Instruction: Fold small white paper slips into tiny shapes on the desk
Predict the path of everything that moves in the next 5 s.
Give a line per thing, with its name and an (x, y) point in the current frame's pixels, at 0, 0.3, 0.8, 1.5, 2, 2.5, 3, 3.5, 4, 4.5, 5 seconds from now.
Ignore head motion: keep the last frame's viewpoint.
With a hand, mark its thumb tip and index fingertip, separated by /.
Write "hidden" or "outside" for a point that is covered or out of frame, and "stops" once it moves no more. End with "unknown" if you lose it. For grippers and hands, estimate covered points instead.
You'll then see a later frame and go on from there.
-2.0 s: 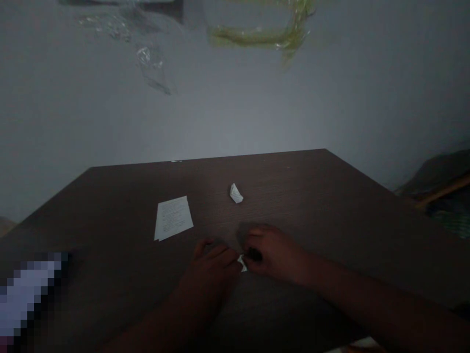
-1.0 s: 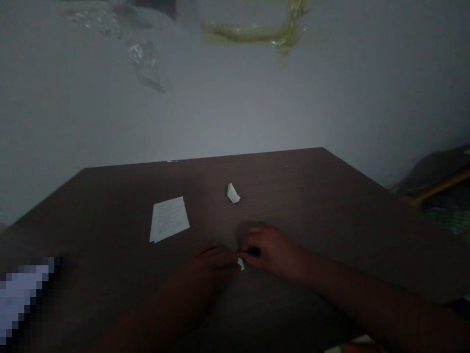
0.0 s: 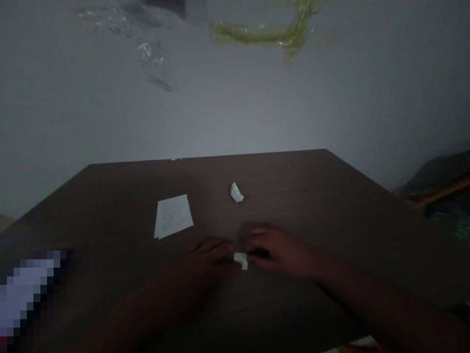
folded white paper slip: (242, 260) (243, 267) (245, 267) (245, 265) (238, 259) (237, 259) (234, 252) (241, 256) (240, 258) (241, 259) (238, 247)
left hand: (214, 276)/(243, 272) (215, 278)/(244, 277) (238, 276)/(238, 279) (238, 276)/(239, 280) (231, 271)/(239, 257) (227, 269)/(239, 246) (230, 263)/(239, 249) (235, 259)/(236, 263) (233, 259)/(236, 265) (234, 261)/(240, 267) (221, 250)/(225, 251)
right hand: (247, 265)/(245, 259) (247, 263)/(246, 265) (244, 260)/(247, 262) (251, 265)/(251, 266) (245, 263)/(244, 261) (244, 263)/(242, 259) (241, 262)/(241, 255) (237, 259)/(237, 258) (238, 260)/(238, 261) (243, 262)/(242, 265) (249, 249)/(249, 249)

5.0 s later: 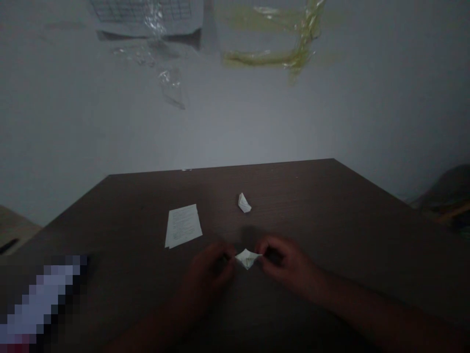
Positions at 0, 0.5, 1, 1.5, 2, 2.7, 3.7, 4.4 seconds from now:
folded white paper slip: (247, 258) (245, 256) (247, 260) (249, 265) (250, 260) (248, 261) (245, 271) (248, 277)
left hand: (230, 260)/(233, 262) (227, 261)/(235, 255) (236, 270)/(240, 271) (238, 272)/(246, 266) (243, 272)/(253, 270) (236, 308)/(252, 296) (234, 280)/(246, 282) (239, 281)/(245, 290)
right hand: (258, 261)/(258, 260) (260, 261)/(261, 262) (260, 263)/(257, 263) (249, 271)/(249, 264) (250, 264)/(250, 254) (251, 263)/(249, 267) (250, 287)/(241, 265) (248, 291)/(237, 265)

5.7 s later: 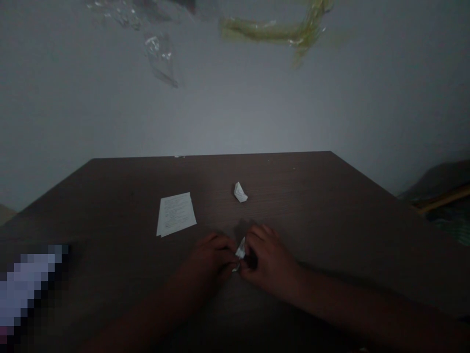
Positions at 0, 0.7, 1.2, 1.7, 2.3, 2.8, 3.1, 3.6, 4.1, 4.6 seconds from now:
folded white paper slip: (240, 253) (242, 257) (240, 252) (225, 222) (237, 236) (237, 240) (237, 241) (238, 245) stops
small white paper boat: (240, 192) (240, 192) (240, 192) (235, 195) (235, 258) (236, 258) (238, 258) (241, 261) stops
left hand: (230, 263)/(239, 269) (223, 265)/(238, 267) (228, 262)/(239, 257) (218, 227)/(218, 228) (228, 242)/(233, 245) (228, 244)/(234, 247) (226, 244)/(232, 246) (236, 259)/(234, 256) (229, 254)/(231, 253) (231, 257)/(233, 255)
right hand: (242, 259)/(247, 256) (249, 234)/(253, 234) (251, 224)/(244, 211) (245, 212)/(233, 207) (247, 253)/(250, 260) (249, 251)/(250, 255) (249, 252)/(253, 250) (247, 252)/(249, 250) stops

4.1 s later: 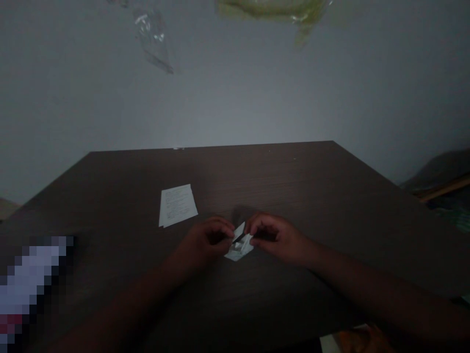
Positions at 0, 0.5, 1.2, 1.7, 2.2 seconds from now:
folded white paper slip: (239, 232) (238, 234) (240, 239) (242, 245) (243, 242)
left hand: (231, 243)/(232, 242) (232, 246)/(234, 244) (233, 254)/(237, 256) (231, 257)/(247, 257) (229, 256)/(246, 253)
right hand: (249, 243)/(250, 238) (248, 242)/(249, 236) (250, 242)/(251, 239) (255, 246)/(247, 248) (250, 256)/(245, 253)

